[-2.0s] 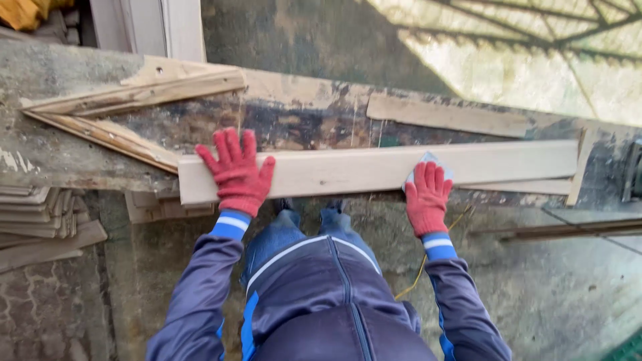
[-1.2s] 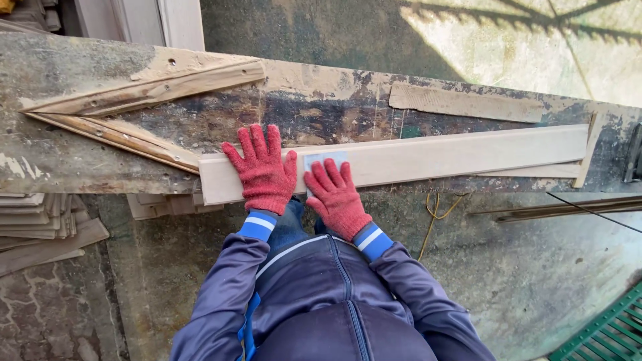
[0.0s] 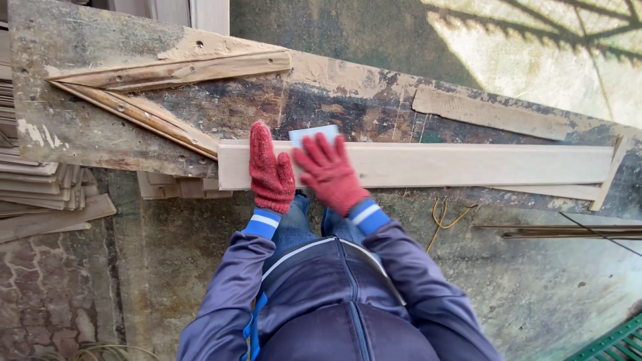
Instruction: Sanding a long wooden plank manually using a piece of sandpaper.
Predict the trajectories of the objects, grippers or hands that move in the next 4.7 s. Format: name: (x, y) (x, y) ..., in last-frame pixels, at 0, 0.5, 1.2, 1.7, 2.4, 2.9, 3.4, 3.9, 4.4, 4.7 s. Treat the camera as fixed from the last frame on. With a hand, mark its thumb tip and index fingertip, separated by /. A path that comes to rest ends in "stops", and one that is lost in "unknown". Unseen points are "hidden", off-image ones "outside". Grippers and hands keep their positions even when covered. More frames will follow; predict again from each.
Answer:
light blue sandpaper piece: (315, 143) (329, 161) (363, 157) (379, 160) (521, 161) (483, 155) (459, 162) (469, 164) (516, 168) (475, 183)
long pale wooden plank: (413, 165) (409, 166) (422, 165) (433, 173) (436, 166) (429, 170) (418, 170) stops
left hand: (284, 157)/(265, 128) (290, 155)/(271, 126) (295, 153)/(273, 125) (310, 153)/(282, 126) (420, 139)/(399, 119) (418, 142)/(395, 124) stops
right hand: (296, 178)/(290, 150) (311, 197)/(306, 171) (344, 187)/(342, 163) (361, 192)/(357, 166) (502, 167)/(512, 146) (461, 170)/(466, 145) (439, 179)/(443, 153) (447, 180)/(452, 156) (497, 177)/(508, 156) (460, 200)/(457, 177)

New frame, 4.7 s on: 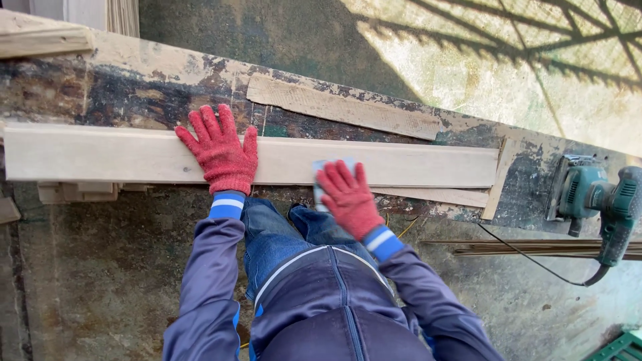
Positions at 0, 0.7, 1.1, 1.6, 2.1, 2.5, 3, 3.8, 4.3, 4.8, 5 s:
light blue sandpaper piece: (335, 179) (409, 166) (292, 158) (314, 156) (349, 156) (342, 164) (338, 160) (310, 150) (404, 157) (455, 152) (358, 154)
long pale wooden plank: (259, 160) (259, 161) (256, 161) (255, 161) (250, 156) (244, 155) (241, 153) (265, 155) (263, 152) (272, 152) (273, 152)
left hand: (254, 129)/(223, 108) (254, 130)/(221, 109) (253, 131)/(221, 110) (245, 129)/(216, 109) (241, 126)/(215, 107) (243, 125)/(218, 105) (241, 125)/(214, 103) (252, 126)/(216, 101) (335, 134)/(306, 105) stops
right hand: (317, 199)/(315, 172) (381, 178)/(387, 154) (274, 189)/(272, 163) (292, 181)/(290, 158) (325, 170)/(330, 146) (320, 177)/(322, 156) (315, 173)/(317, 155) (297, 171)/(297, 146) (390, 170)/(395, 148) (436, 161)/(448, 143) (348, 176)/(345, 151)

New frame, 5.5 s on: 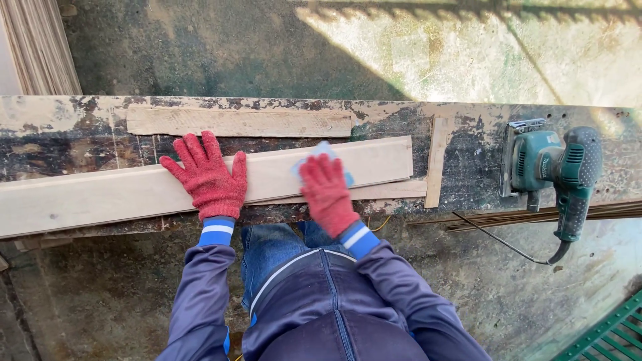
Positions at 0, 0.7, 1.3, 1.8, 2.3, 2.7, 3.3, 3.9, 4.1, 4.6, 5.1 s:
light blue sandpaper piece: (321, 165) (346, 159) (387, 159) (392, 155) (401, 151) (403, 147) (408, 149) (391, 153) (410, 146) (407, 141) (396, 153)
long pale wooden plank: (176, 188) (172, 187) (171, 189) (175, 189) (169, 187) (168, 185) (174, 186) (177, 176) (168, 173) (174, 165) (188, 154)
left hand: (243, 154)/(205, 134) (244, 155)/(206, 134) (243, 153)/(206, 135) (241, 155)/(204, 135) (242, 152)/(204, 133) (241, 151)/(206, 132) (243, 154)/(208, 134) (253, 151)/(244, 121) (258, 149)/(251, 119) (261, 143)/(252, 108) (255, 139)/(247, 105)
right hand: (302, 188)/(299, 162) (335, 177)/(329, 158) (375, 173)/(375, 156) (376, 169)/(380, 151) (387, 161)/(392, 145) (384, 155)/(392, 139) (392, 150)/(405, 137) (370, 153)/(387, 142) (387, 136)/(409, 132) (381, 132)/(411, 129) (371, 141)/(406, 143)

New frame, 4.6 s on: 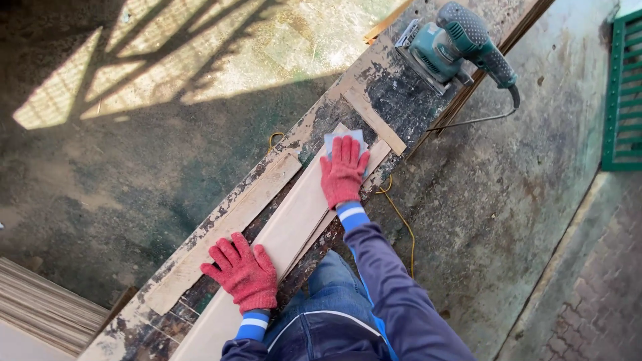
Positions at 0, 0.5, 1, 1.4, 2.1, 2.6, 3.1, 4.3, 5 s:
light blue sandpaper piece: (345, 146) (347, 162) (342, 183) (338, 187) (363, 161) (355, 165) (334, 164) (351, 158) (346, 188)
long pale wooden plank: (226, 319) (227, 303) (228, 304) (229, 306) (227, 311) (225, 311) (226, 317) (228, 332) (238, 330)
left hand: (260, 247)/(234, 233) (255, 249)/(229, 236) (256, 251)/(231, 239) (258, 252)/(232, 240) (259, 252)/(235, 239) (260, 252)/(234, 237) (262, 255)/(236, 239) (260, 252)/(235, 244) (260, 256)/(229, 260)
right hand: (323, 158)/(340, 136) (324, 171)/(345, 150) (316, 195)/(339, 173) (311, 198)/(336, 176) (339, 165)/(364, 149) (335, 175)/(354, 153) (321, 184)/(327, 157) (342, 180)/(338, 157) (339, 213)/(331, 193)

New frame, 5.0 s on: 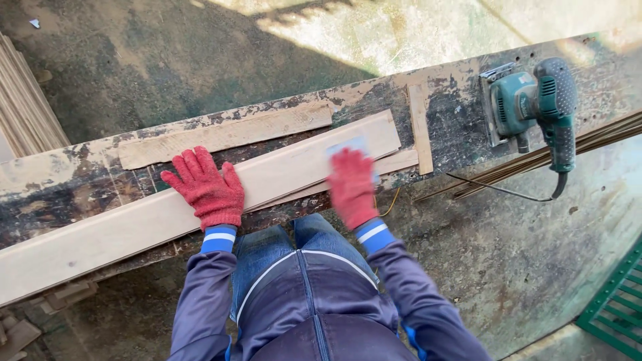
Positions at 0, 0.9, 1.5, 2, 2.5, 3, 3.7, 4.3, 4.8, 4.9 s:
light blue sandpaper piece: (350, 157) (380, 137) (363, 160) (335, 173) (326, 174) (299, 185) (313, 157) (281, 177) (371, 142) (370, 139)
long pale wooden plank: (166, 216) (165, 217) (166, 217) (168, 221) (169, 221) (171, 219) (170, 219) (162, 221) (161, 224) (153, 224)
left hand: (230, 164)/(199, 148) (226, 166)/(196, 151) (225, 168)/(195, 152) (224, 171)/(193, 155) (225, 170)/(193, 155) (225, 169)/(194, 154) (225, 170)/(195, 154) (225, 170)/(196, 154) (123, 194)/(77, 182) (89, 207)/(47, 197)
right hand: (329, 177)/(333, 154) (362, 152)/(368, 135) (336, 178)/(345, 156) (312, 199)/(315, 175) (304, 205)/(308, 184) (276, 217)/(281, 197) (298, 175)/(304, 160) (276, 196)/(270, 166) (359, 150)/(372, 124) (362, 148)/(375, 123)

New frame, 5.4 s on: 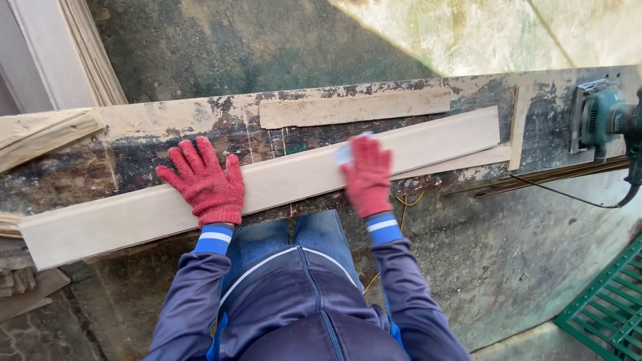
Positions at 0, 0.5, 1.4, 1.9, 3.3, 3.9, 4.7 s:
light blue sandpaper piece: (356, 151) (330, 180) (324, 193) (341, 184) (348, 174) (349, 172) (403, 153)
right hand: (343, 165)/(354, 137) (320, 192)/(327, 162) (315, 208)/(312, 183) (333, 192)/(332, 169) (328, 181)/(326, 156) (332, 179)/(332, 154) (383, 157)/(400, 131)

